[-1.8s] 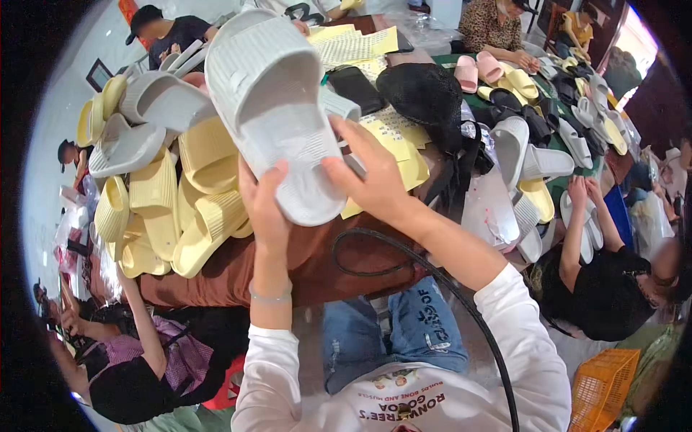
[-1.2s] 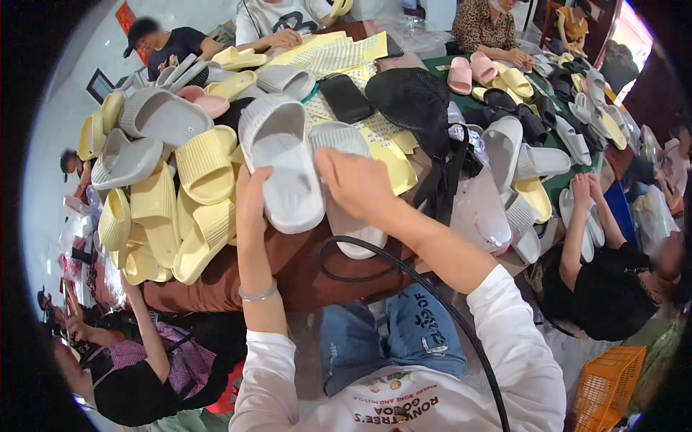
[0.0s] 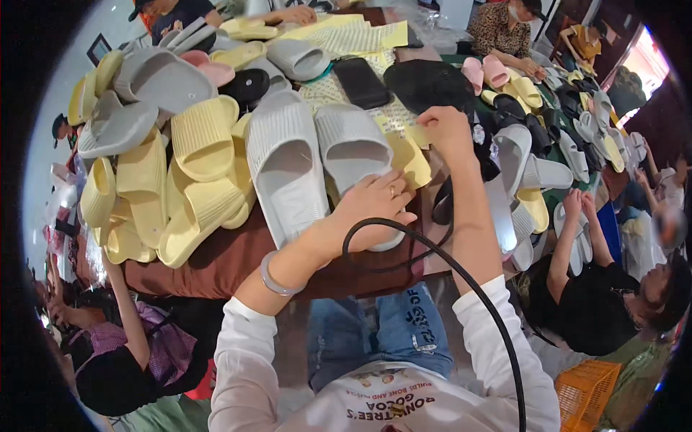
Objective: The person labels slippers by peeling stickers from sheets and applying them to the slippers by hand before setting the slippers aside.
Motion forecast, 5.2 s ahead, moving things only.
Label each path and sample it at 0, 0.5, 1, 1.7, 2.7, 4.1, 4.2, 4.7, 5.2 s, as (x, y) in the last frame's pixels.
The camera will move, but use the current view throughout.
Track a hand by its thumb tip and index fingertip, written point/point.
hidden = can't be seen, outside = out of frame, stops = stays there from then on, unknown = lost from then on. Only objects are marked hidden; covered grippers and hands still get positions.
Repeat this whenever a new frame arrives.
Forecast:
left hand: (408, 218)/(408, 194) (412, 217)/(410, 195) (409, 220)/(408, 196) (410, 219)/(409, 195) (412, 213)/(412, 191) (330, 128)/(335, 112) stops
right hand: (428, 121)/(422, 121) (417, 125)/(418, 127) (416, 126)/(418, 128) (416, 126)/(419, 127) (415, 125)/(418, 125) (371, 186)/(377, 188) (370, 191)/(376, 192) (371, 199)/(376, 192) (373, 197)/(374, 189)

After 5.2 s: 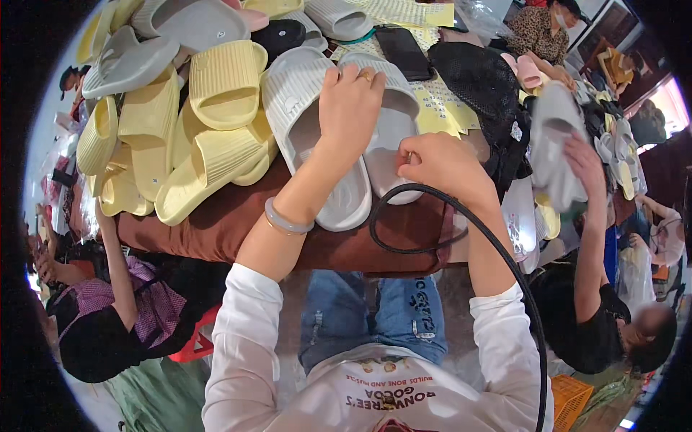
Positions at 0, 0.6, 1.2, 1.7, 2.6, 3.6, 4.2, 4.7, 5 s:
gray ribbed slipper: (306, 134) (306, 134) (306, 134) (306, 134) (316, 131) outside hidden outside outside
gray ribbed slipper: (391, 125) (391, 125) (391, 125) (391, 125) (393, 126) outside outside outside outside
yellow sticker sheet: (441, 112) (441, 112) (441, 112) (441, 112) (441, 112) (441, 112) (419, 65) (414, 91) (403, 122)
left hand: (370, 93)/(379, 76) (369, 93)/(380, 76) (367, 96)/(378, 78) (367, 97)/(378, 78) (370, 110)/(342, 126) outside unknown
right hand: (408, 172)/(409, 164) (407, 171)/(409, 159) (405, 165)/(406, 158) (406, 152)/(404, 150) (418, 141)/(439, 167) (507, 80)/(465, 93) (448, 87)/(462, 71) (451, 91)/(463, 76) (422, 107)/(432, 125)

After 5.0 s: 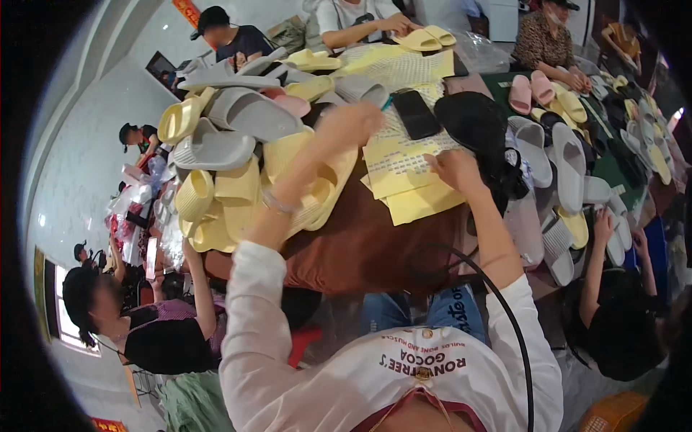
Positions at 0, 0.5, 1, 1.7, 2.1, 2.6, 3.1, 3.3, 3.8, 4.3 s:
light gray slide slipper: (530, 149) (530, 149) (530, 149) (530, 149) (523, 142) (538, 130) (448, 138) (372, 180) (381, 212) (378, 212)
light gray slide slipper: (569, 167) (569, 167) (569, 167) (568, 164) (568, 160) (573, 149) (497, 132) (420, 169) (437, 187) (435, 191)
left hand: (375, 121)/(373, 118) (418, 185)/(409, 188) (420, 194)/(414, 184) (424, 194)/(417, 182) (424, 195)/(417, 183) (425, 195)/(418, 185) (391, 156)/(394, 160) (341, 137)/(352, 137) (380, 153)/(374, 143) (387, 188)/(388, 159)
right hand: (427, 158)/(441, 169) (427, 161)/(438, 171) (424, 165)/(434, 171) (541, 140)/(549, 141) (542, 139)/(557, 135) (561, 130)/(566, 138) (517, 137)/(523, 126) (429, 162)/(437, 160) (455, 161)/(460, 147) (444, 172)/(462, 168)

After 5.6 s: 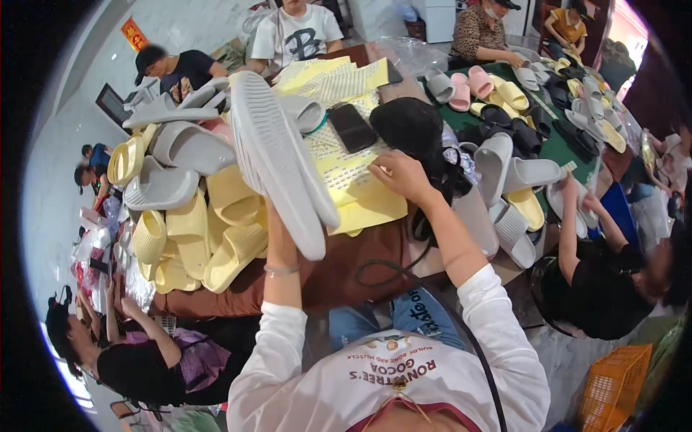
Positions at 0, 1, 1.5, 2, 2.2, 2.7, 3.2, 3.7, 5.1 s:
light gray slide slipper: (272, 164) (261, 198) (255, 197) (254, 198) (253, 199) (254, 199) (253, 199) (254, 199) (328, 188)
left hand: (283, 181)/(293, 175) (285, 206)/(295, 198) (277, 210)/(287, 203) (277, 209)/(286, 202) (276, 208)/(285, 202) (277, 208)/(287, 202) (276, 207)/(287, 202) (277, 208)/(288, 203) (289, 182)/(297, 187)
right hand: (375, 166)/(379, 165) (377, 186)/(375, 182) (373, 207)/(368, 192) (368, 210)/(361, 192) (368, 211)/(360, 193) (368, 212)/(360, 194) (368, 213)/(361, 194) (369, 212)/(360, 193) (370, 202)/(365, 189)

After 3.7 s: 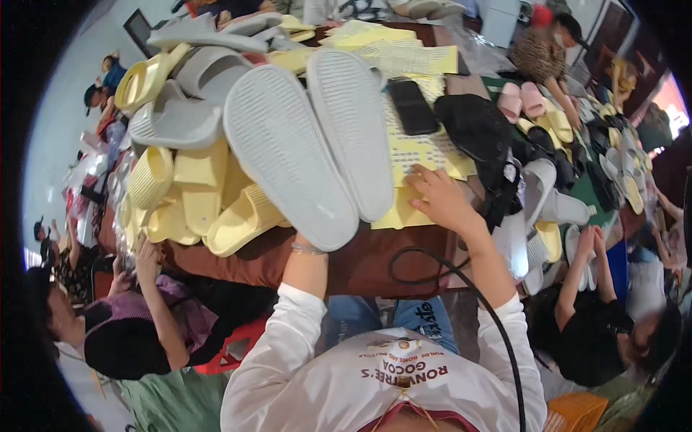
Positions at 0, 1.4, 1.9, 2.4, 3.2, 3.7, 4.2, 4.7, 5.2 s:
light gray slide slipper: (353, 134) (356, 121) (345, 174) (341, 172) (339, 178) (341, 180) (340, 180) (332, 169) (334, 172)
light gray slide slipper: (290, 157) (384, 168) (408, 186) (401, 188) (401, 190) (403, 193) (400, 195) (391, 173) (391, 172)
small round size sticker: hidden hidden hidden hidden hidden hidden (451, 178) (402, 209) (402, 212)
left hand: (315, 174)/(328, 171) (341, 149)/(348, 157) (381, 159)/(366, 172) (381, 165)/(369, 173) (379, 165)/(364, 171) (382, 167)/(365, 172) (382, 168)/(366, 173) (368, 149)/(357, 158) (368, 150)/(357, 158)
right hand: (414, 203)/(410, 181) (418, 194)/(415, 178) (469, 160)/(468, 154) (461, 153)/(465, 155) (463, 154)/(466, 158) (463, 158)/(466, 158) (457, 162)/(455, 166) (407, 206)/(410, 211) (408, 206)/(412, 206)

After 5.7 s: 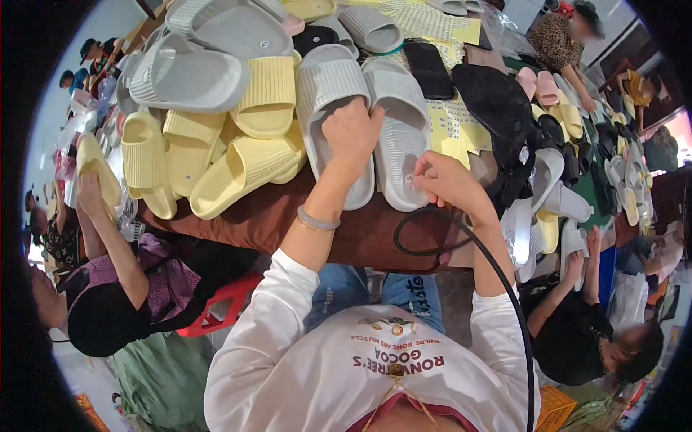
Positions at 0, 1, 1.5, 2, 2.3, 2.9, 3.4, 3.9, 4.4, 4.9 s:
light gray slide slipper: (335, 125) (331, 112) (332, 117) (329, 113) (342, 122) stops
left hand: (379, 109)/(363, 113) (370, 109)/(343, 115) (369, 111)/(343, 116) (371, 110)/(347, 109) (378, 109)/(361, 112) stops
right hand: (419, 179)/(421, 176) (425, 150)/(425, 149) (422, 151)/(424, 148) (426, 142)/(421, 139) (434, 139)/(437, 135) (413, 167)/(434, 121) (413, 167)/(434, 122) (407, 177)/(433, 124) stops

